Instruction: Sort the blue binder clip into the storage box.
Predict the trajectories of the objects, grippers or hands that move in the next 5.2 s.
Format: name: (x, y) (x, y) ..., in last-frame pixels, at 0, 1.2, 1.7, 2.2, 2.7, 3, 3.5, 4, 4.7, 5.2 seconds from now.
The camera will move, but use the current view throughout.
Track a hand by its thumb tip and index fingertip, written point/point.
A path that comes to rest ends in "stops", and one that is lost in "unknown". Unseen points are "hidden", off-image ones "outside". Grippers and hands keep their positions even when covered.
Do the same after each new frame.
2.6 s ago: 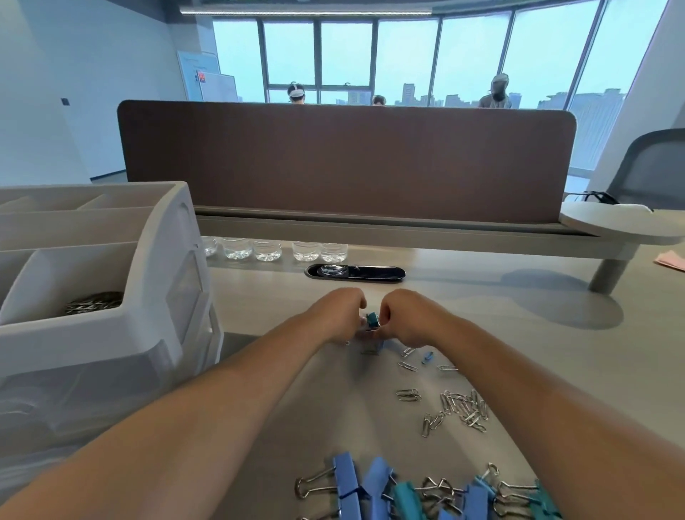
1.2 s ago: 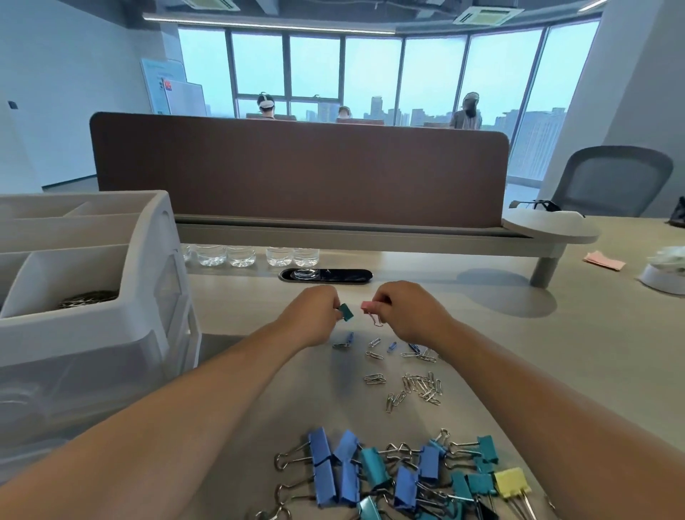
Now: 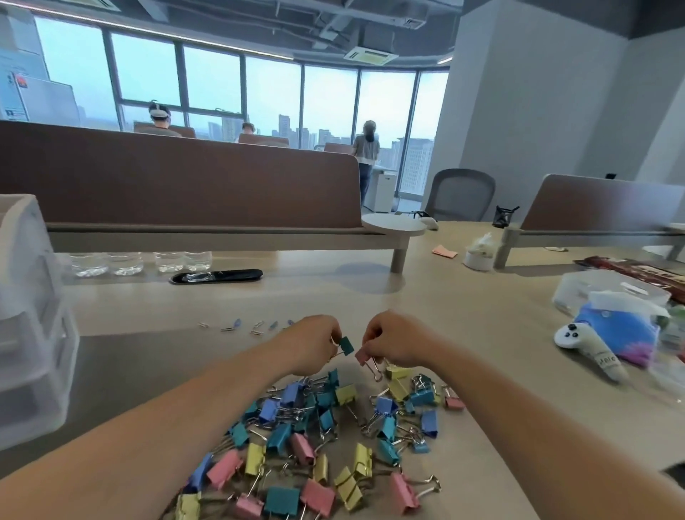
small teal binder clip: (346, 345) (371, 378) hidden hidden hidden hidden hidden hidden hidden hidden
small pink binder clip: (363, 357) hidden hidden hidden (344, 369) stops
large bunch of silver paper clips: (295, 352) (295, 352) (295, 352) (295, 352) (295, 352) (281, 352) (276, 352) stops
left hand: (335, 343)/(340, 336) (368, 361)/(368, 357) (376, 370)/(362, 363) (296, 340)/(296, 342) (239, 357)/(240, 346) (250, 351)/(255, 340) (271, 358)/(267, 343) (262, 343)/(269, 333) (266, 349)/(267, 346) (261, 346)/(262, 348)
right hand: (356, 356)/(365, 354) (385, 349)/(376, 338) (364, 346)/(374, 346) (332, 354)/(355, 366) (292, 356)/(309, 347) (288, 353)/(290, 341) (276, 357)/(282, 339) (278, 350)/(276, 343) (288, 346)/(288, 349) (286, 343)/(287, 344)

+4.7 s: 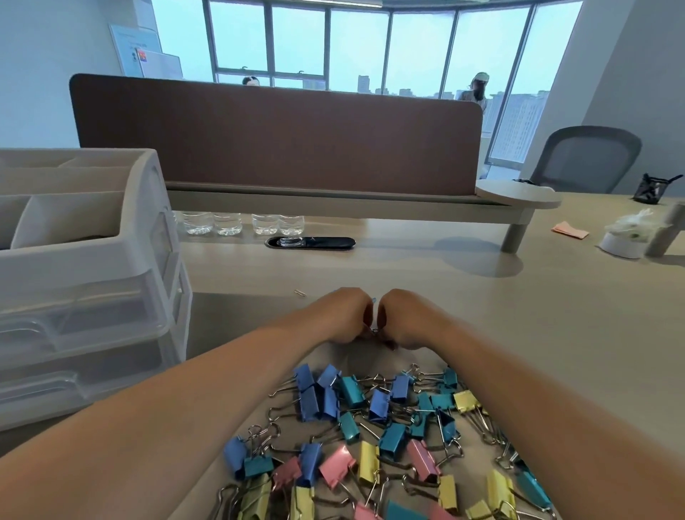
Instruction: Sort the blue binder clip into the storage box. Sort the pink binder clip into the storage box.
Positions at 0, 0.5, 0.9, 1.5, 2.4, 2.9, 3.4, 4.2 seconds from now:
large bunch of silver paper clips: (374, 331) (372, 330) (373, 326) (370, 303) (152, 185) (92, 220) (88, 240) (88, 240)
left hand: (367, 329)/(367, 325) (362, 325)/(361, 326) (360, 320)/(363, 325) (359, 298)/(364, 305) (121, 172)/(118, 184) (43, 203)/(69, 208) (38, 194)/(77, 198) (220, 202)/(226, 222)
right hand: (391, 328)/(395, 334) (388, 324)/(392, 328) (389, 323)/(392, 331) (379, 307)/(376, 305) (160, 185)/(156, 180) (92, 193)/(93, 205) (107, 193)/(98, 210) (256, 229)/(252, 234)

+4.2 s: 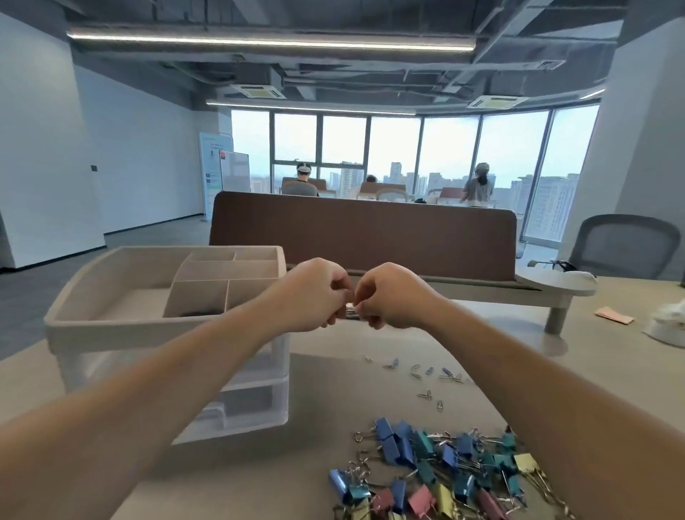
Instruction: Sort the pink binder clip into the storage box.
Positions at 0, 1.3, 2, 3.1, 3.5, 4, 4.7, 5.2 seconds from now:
small bunch of silver paper clips: (416, 372) (432, 390) (419, 375) (395, 370) (403, 368) (403, 370) (409, 371) (410, 375)
left hand: (348, 289)/(350, 302) (421, 385)/(424, 387) (409, 378)/(408, 382) (384, 365)/(389, 366) (389, 367)/(386, 356) (392, 365)/(389, 363) (389, 362)/(390, 361) (396, 371)/(396, 370)
right hand: (361, 306)/(360, 310) (439, 401)/(439, 399) (436, 385)/(435, 384) (417, 369)/(420, 367) (414, 370)/(413, 358) (420, 369)/(418, 368) (425, 361)/(425, 362) (423, 376)/(430, 377)

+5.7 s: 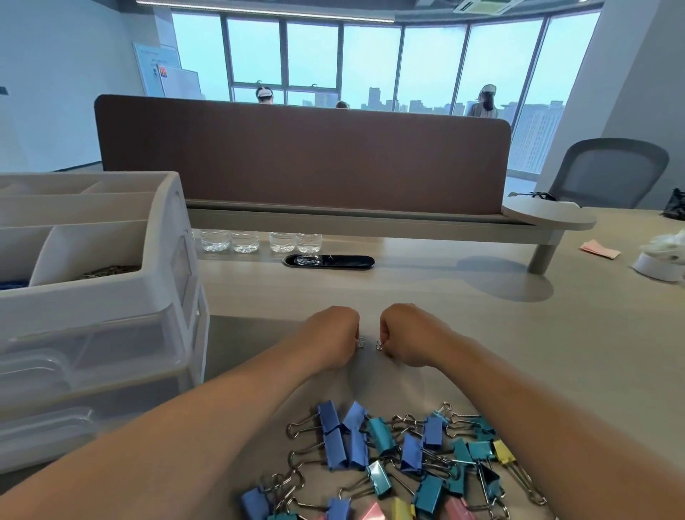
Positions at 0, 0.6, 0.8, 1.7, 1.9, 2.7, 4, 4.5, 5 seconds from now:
small bunch of silver paper clips: (369, 345) (314, 299) (235, 243) (94, 270) hidden hidden hidden hidden hidden
left hand: (345, 340)/(344, 345) (301, 287)/(294, 298) (218, 231)/(214, 242) (66, 225)/(95, 236) (123, 218)/(125, 231) (313, 309)/(322, 302) (391, 325)/(392, 322) (404, 334)/(412, 334) (409, 340)/(410, 342)
right hand: (390, 344)/(392, 345) (328, 305)/(334, 309) (256, 257)/(262, 261) (127, 234)/(110, 246) (165, 234)/(158, 241) (360, 319)/(355, 322) (441, 329)/(435, 329) (434, 338)/(433, 322) (428, 344)/(426, 338)

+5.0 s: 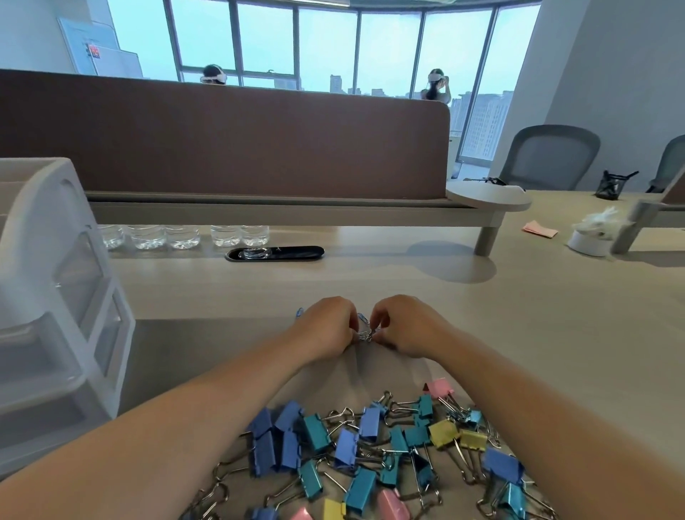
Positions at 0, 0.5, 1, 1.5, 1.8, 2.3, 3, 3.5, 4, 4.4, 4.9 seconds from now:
small bunch of silver paper clips: (365, 335) (371, 335) (371, 337) (367, 338) (338, 328) (106, 249) outside outside hidden hidden hidden
left hand: (354, 330)/(355, 331) (356, 327)/(360, 323) (355, 327)/(361, 328) (351, 334)/(346, 339) (322, 322)/(316, 329) (81, 237)/(75, 252) outside outside (254, 266)/(254, 278) (319, 302)/(317, 308) (347, 315)/(331, 317)
right hand: (372, 333)/(371, 326) (380, 335)/(381, 329) (384, 339)/(389, 346) (385, 341)/(386, 346) (361, 333)/(367, 341) (153, 258)/(163, 274) outside outside (294, 276)/(291, 287) (378, 303)/(376, 314) (362, 316)/(374, 322)

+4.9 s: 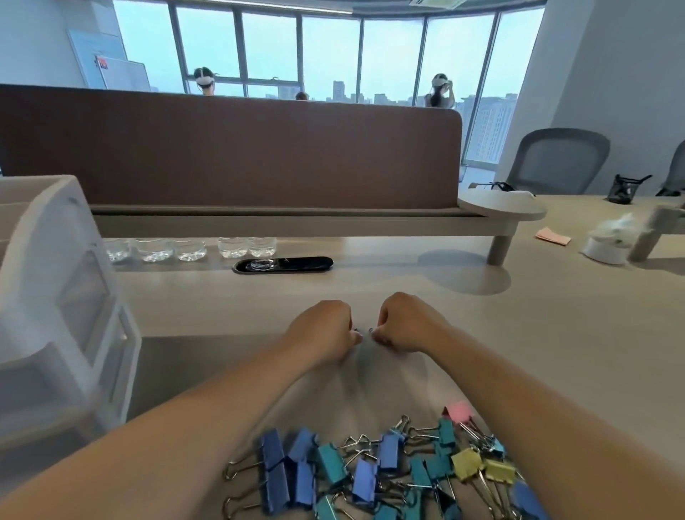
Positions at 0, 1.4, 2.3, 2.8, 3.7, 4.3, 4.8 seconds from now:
few blue paper clips: (364, 332) (318, 330) (322, 334) (343, 339) (331, 349) outside outside
left hand: (358, 331)/(342, 333) (307, 324)/(308, 321) (312, 331)/(318, 330) (332, 338)/(337, 336) (324, 348)/(321, 350) outside outside
right hand: (374, 331)/(386, 337) (333, 329)/(327, 331) (336, 330)/(327, 336) (357, 332)/(353, 335) (354, 349)/(369, 364) (2, 263)/(39, 286) outside

